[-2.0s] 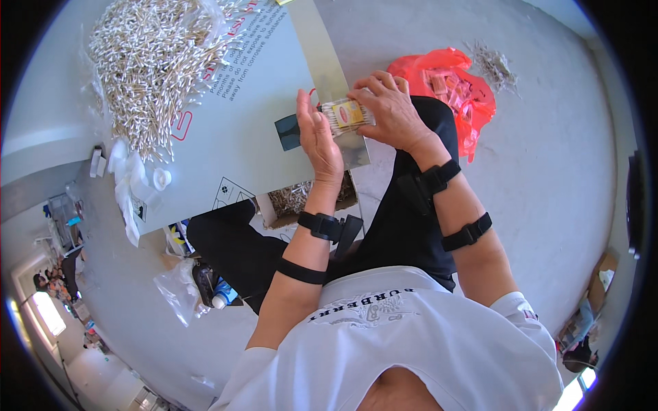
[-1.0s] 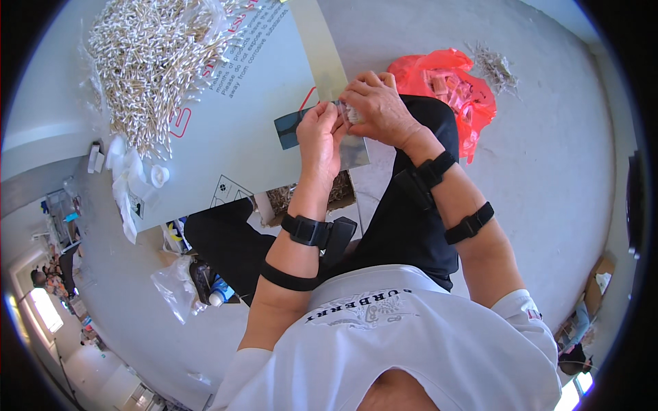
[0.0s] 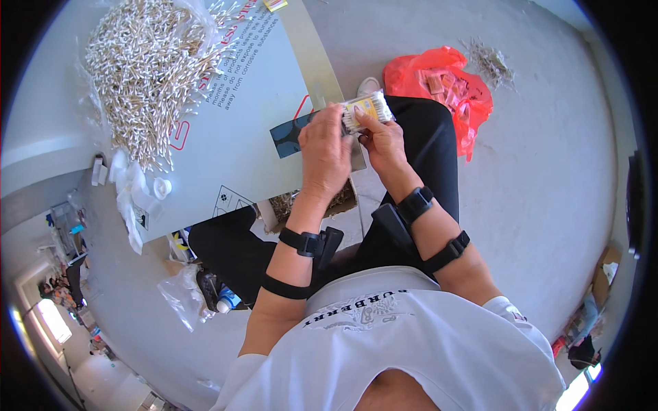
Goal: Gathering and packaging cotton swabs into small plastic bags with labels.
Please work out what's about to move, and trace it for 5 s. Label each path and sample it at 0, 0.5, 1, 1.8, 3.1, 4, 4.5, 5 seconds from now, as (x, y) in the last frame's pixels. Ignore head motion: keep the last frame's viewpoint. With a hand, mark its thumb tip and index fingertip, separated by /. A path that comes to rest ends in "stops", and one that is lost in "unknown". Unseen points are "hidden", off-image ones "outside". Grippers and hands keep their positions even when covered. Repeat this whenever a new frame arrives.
small clear labeled bag of cotton swabs: (366, 111) (390, 99) (348, 139) (307, 144) stops
left hand: (348, 138)/(335, 105) (342, 118)/(353, 93) (327, 151)/(331, 137) (303, 144)/(301, 138) (291, 148)/(290, 146) (295, 148)/(292, 150) (303, 144)/(298, 142) (299, 139)/(296, 139)
right hand: (355, 112)/(359, 108) (404, 84)/(404, 85) (330, 120)/(331, 132) (312, 143)/(311, 134) (314, 136)/(318, 133) (345, 125)/(346, 122) (314, 142)/(310, 133) (310, 136)/(316, 131)

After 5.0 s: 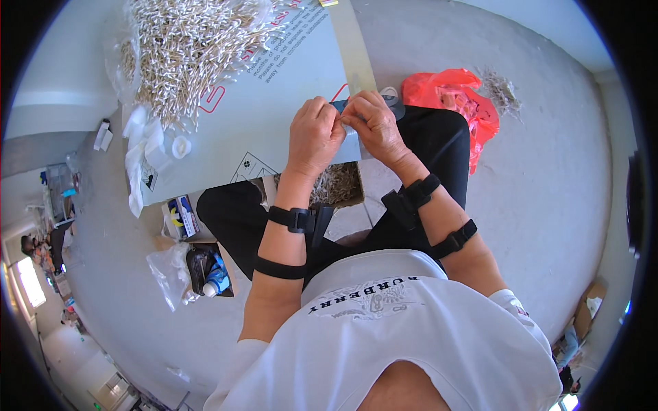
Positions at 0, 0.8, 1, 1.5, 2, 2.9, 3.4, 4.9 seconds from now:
small clear labeled bag of cotton swabs: (342, 123) (342, 126) (344, 125) (343, 128) (345, 127) (329, 147) (345, 173) (344, 175)
left hand: (334, 119)/(332, 118) (328, 126)/(327, 125) (327, 126)/(325, 124) (339, 125)/(338, 123) (337, 126)/(336, 121) (337, 145)/(327, 126) (377, 191)/(357, 159) (365, 196)/(352, 167)
right hand: (344, 119)/(350, 115) (358, 120)/(360, 117) (380, 120)/(382, 113) (347, 123)/(348, 120) (357, 124)/(356, 123) (353, 170)/(354, 135) (353, 173)/(345, 151) (350, 179)/(346, 155)

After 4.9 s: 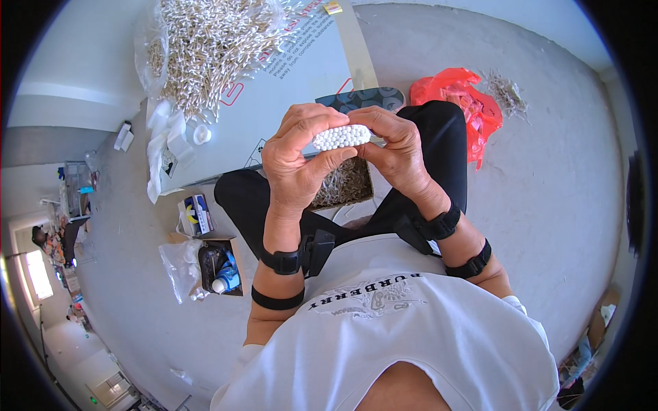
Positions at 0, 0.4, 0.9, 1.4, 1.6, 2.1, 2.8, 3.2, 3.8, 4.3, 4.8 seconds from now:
small clear labeled bag of cotton swabs: (341, 137) (340, 137) (336, 120) (352, 129) (353, 130) (353, 132) (356, 129) (356, 131) (364, 122) (370, 114) (368, 116)
left hand: (360, 151)/(345, 123) (357, 151)/(346, 125) (331, 130)/(314, 115) (355, 143)/(346, 116) (357, 143)/(347, 119) (359, 144)/(349, 121) (357, 142)/(347, 113) (356, 141)/(350, 116) (358, 137)/(360, 111) (360, 131)/(368, 107) (363, 131)/(364, 106)
right hand: (349, 146)/(344, 123) (348, 146)/(344, 123) (352, 134)/(355, 117) (363, 137)/(364, 117) (364, 138)/(365, 117) (361, 142)/(365, 121) (366, 140)/(371, 120) (365, 144)/(370, 119) (375, 142)/(384, 119) (384, 138)/(394, 128) (383, 138)/(392, 133)

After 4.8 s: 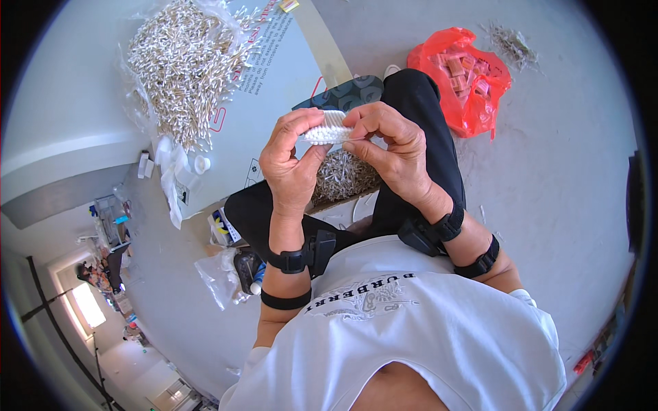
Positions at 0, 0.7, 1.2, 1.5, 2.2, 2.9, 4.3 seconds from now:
small clear labeled bag of cotton swabs: (328, 128) (330, 133) (333, 137) (331, 138) (325, 127) (345, 128) (462, 70)
left hand: (331, 142)/(321, 118) (332, 140)/(321, 120) (326, 145)/(322, 134) (321, 148)/(326, 143) (311, 143)/(313, 149) (341, 155)/(341, 158) (348, 143)/(343, 130)
right hand: (349, 149)/(356, 141) (353, 143)/(356, 137) (356, 145)/(357, 140) (352, 153)/(358, 146) (346, 157)/(360, 149) (354, 121)/(342, 125) (468, 78)/(463, 77)

